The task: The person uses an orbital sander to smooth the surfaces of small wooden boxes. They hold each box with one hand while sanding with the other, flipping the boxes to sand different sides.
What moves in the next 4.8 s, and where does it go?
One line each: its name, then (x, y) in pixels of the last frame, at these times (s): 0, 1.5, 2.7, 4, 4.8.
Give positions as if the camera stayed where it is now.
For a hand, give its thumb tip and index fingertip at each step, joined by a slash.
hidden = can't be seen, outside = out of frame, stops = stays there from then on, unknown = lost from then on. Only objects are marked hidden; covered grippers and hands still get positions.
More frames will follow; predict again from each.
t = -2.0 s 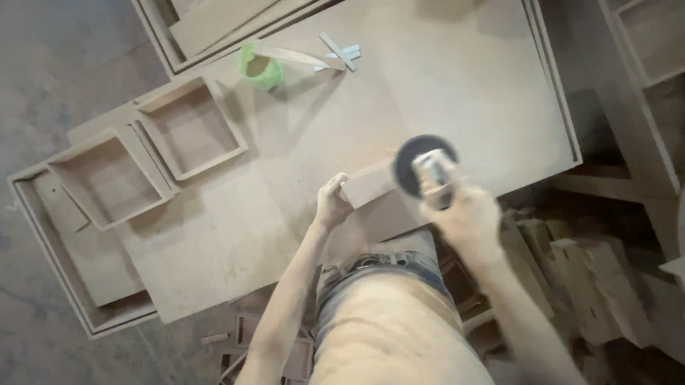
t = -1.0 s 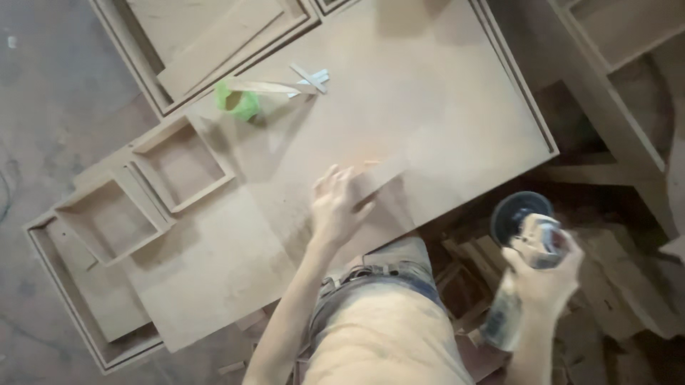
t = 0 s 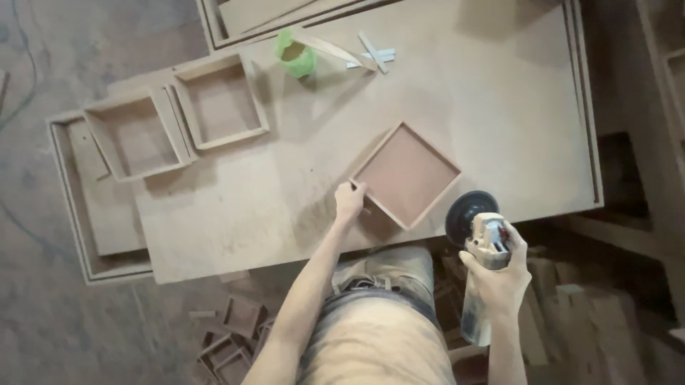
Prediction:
handheld sander with black disc: (485, 245) (437, 151) (401, 174) (474, 224) (425, 191)
small square wooden box: (406, 176) (390, 173) (392, 184) (404, 183) (395, 194)
left hand: (363, 182)/(364, 190) (366, 208)/(364, 221) (344, 181)/(343, 179) (346, 194)/(346, 192) (350, 170)/(352, 166)
right hand: (463, 251)/(505, 224) (431, 167)/(435, 128) (398, 194)/(395, 159) (454, 235)/(482, 208) (414, 206)/(429, 175)

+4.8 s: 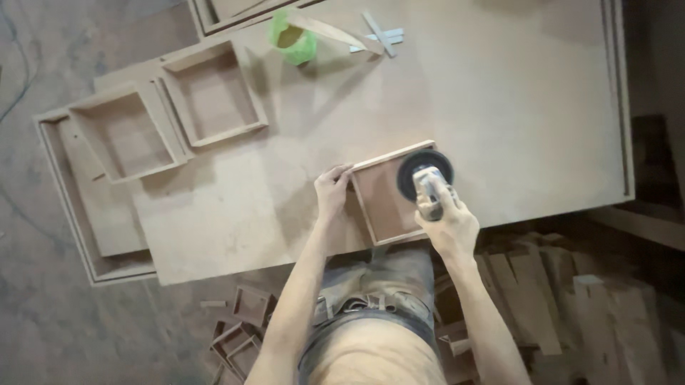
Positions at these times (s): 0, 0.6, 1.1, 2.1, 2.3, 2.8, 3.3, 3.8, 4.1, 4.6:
handheld sander with black disc: (431, 195) (443, 176) (458, 243) (507, 298) (499, 283) (401, 184) (404, 165) (488, 163) (445, 158) (453, 174)
small square wooden box: (398, 194) (396, 201) (393, 189) (383, 145) (407, 168) (415, 178) (405, 183) (401, 177) (399, 179) (399, 182)
left hand: (349, 170)/(351, 165) (345, 175)/(346, 172) (341, 169)/(342, 166) (366, 189)/(367, 180) (387, 226)/(387, 232) (387, 211)/(381, 221) (378, 218)/(373, 227) (375, 212)/(366, 222) (348, 149)/(346, 142) (355, 148)/(358, 147)
right hand: (419, 211)/(436, 177) (431, 191)/(446, 157) (442, 255)/(467, 227) (485, 299)/(529, 284) (476, 285)/(517, 266) (395, 201)/(399, 168) (402, 183)/(398, 144) (468, 173)/(501, 138) (430, 174)/(449, 135) (440, 190)/(458, 149)

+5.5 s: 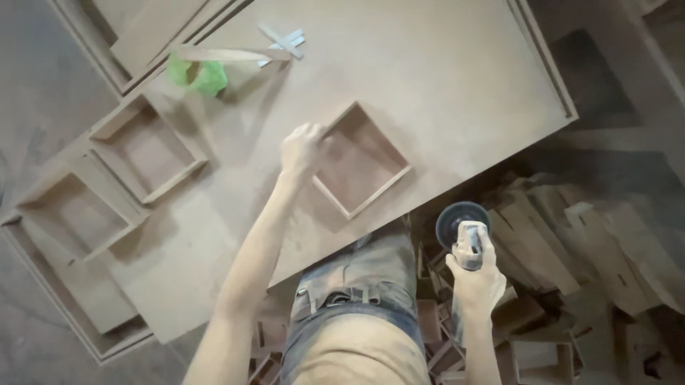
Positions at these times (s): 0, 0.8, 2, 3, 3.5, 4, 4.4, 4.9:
handheld sander with black disc: (470, 247) (338, 171) (421, 190) (363, 102) (411, 132) (407, 199) (477, 123) (510, 192)
small square wooden box: (355, 159) (375, 122) (366, 128) (355, 144) (356, 136) (366, 134) (363, 141) (350, 138)
left hand: (320, 139)/(319, 137) (331, 106)/(343, 101) (324, 106)/(331, 106) (320, 123)/(324, 123) (317, 122)/(323, 117) (318, 121)/(322, 116) (315, 128)/(321, 123) (384, 167)/(382, 161)
right hand: (448, 254)/(481, 229) (338, 196)/(332, 159) (415, 208)/(419, 170) (356, 130)/(359, 80) (400, 154)/(414, 108) (402, 222)/(405, 182) (459, 147)/(489, 101) (496, 197)/(539, 172)

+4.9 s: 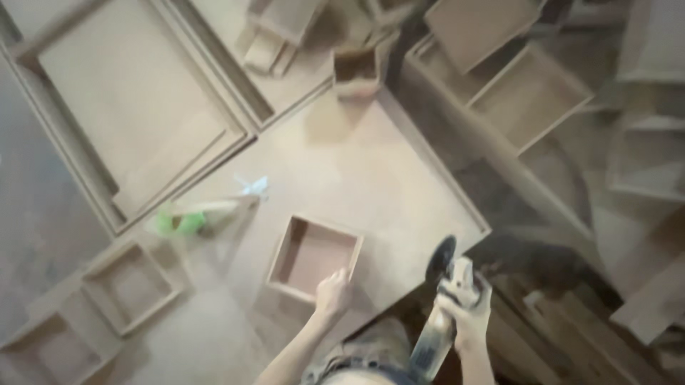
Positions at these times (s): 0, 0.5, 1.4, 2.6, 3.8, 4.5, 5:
handheld sander with black disc: (453, 294) (484, 283) (471, 239) (444, 270) (420, 164) (441, 209) (455, 259)
small square wooden box: (315, 260) (350, 184) (296, 24) hidden outside stops
small square wooden box: (131, 287) (131, 287) (131, 287) (131, 287) (311, 354) (331, 326) (349, 287)
left hand: (348, 281)/(346, 276) (324, 207)/(321, 195) (283, 52)/(258, 61) (201, 299)/(198, 294) (337, 329)/(326, 315) (318, 327)/(305, 312) (341, 284)/(334, 272)
right hand: (441, 300)/(471, 274) (479, 284)/(496, 262) (461, 210)/(464, 195) (442, 268)/(446, 248) (409, 176)/(432, 149) (427, 227)/(457, 200) (447, 278)/(443, 274)

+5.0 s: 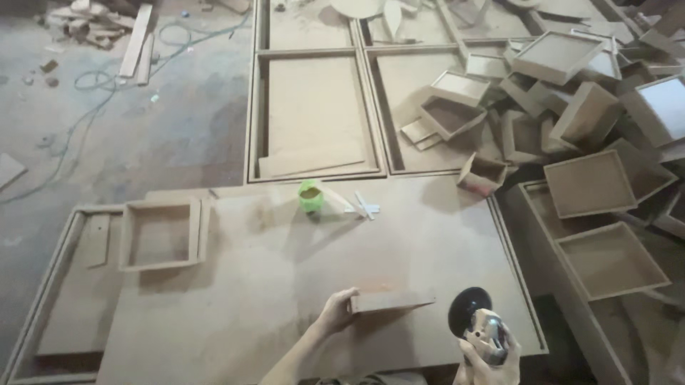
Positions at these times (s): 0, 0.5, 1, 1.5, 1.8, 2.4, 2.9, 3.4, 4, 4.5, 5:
handheld sander with black disc: (483, 335) (450, 321) (380, 300) (410, 296) (364, 297) (383, 303) (403, 308) (397, 309) (374, 312) (470, 329) (451, 339)
small square wooden box: (392, 303) (382, 296) (382, 285) (379, 279) (381, 277) (384, 287) (385, 293) (383, 293) (389, 289) (386, 284) (355, 276)
left hand: (361, 311)/(362, 297) (350, 297)/(352, 292) (353, 295)/(352, 286) (350, 290)/(353, 284) (350, 294)/(354, 282) (350, 298)/(350, 294) (350, 301)/(348, 294) (350, 301)/(348, 295) (348, 295)/(350, 292) (351, 299)/(350, 288) (346, 304)/(355, 271)
right hand: (466, 351)/(468, 342) (434, 332)/(467, 306) (371, 322)/(384, 281) (397, 312)/(416, 276) (364, 320)/(362, 285) (383, 315)/(389, 285) (395, 328)/(410, 293) (388, 327)/(404, 294) (366, 330)/(377, 295) (452, 340)/(484, 319) (431, 344)/(467, 323)

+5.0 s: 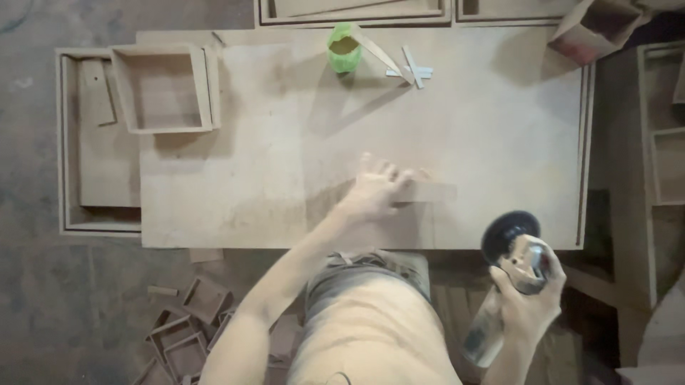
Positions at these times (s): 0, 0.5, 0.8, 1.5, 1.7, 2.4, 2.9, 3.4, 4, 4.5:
handheld sander with black disc: (519, 267) (398, 209) (382, 201) (415, 210) (515, 234) (495, 243) (384, 202) (405, 196) (379, 197) (429, 202)
small square wooden box: (410, 192) (407, 188) (406, 190) (397, 194) (398, 197) (398, 181) (410, 189) (405, 187) (412, 197) (405, 195)
left hand: (389, 213)/(403, 176) (365, 194)/(369, 177) (363, 194)/(365, 176) (358, 192)/(357, 182) (360, 197)/(360, 183) (357, 208)/(361, 162) (367, 193)/(367, 177) (370, 200)/(365, 178) (371, 197)/(370, 179) (367, 200)/(362, 181)
right hand: (493, 269)/(543, 252) (390, 233)/(403, 188) (381, 227)/(381, 182) (410, 226)/(418, 188) (493, 246)/(533, 214) (472, 252)/(514, 223) (378, 227)/(384, 181) (396, 219)/(409, 174) (377, 221)/(379, 179) (413, 223)/(437, 181)

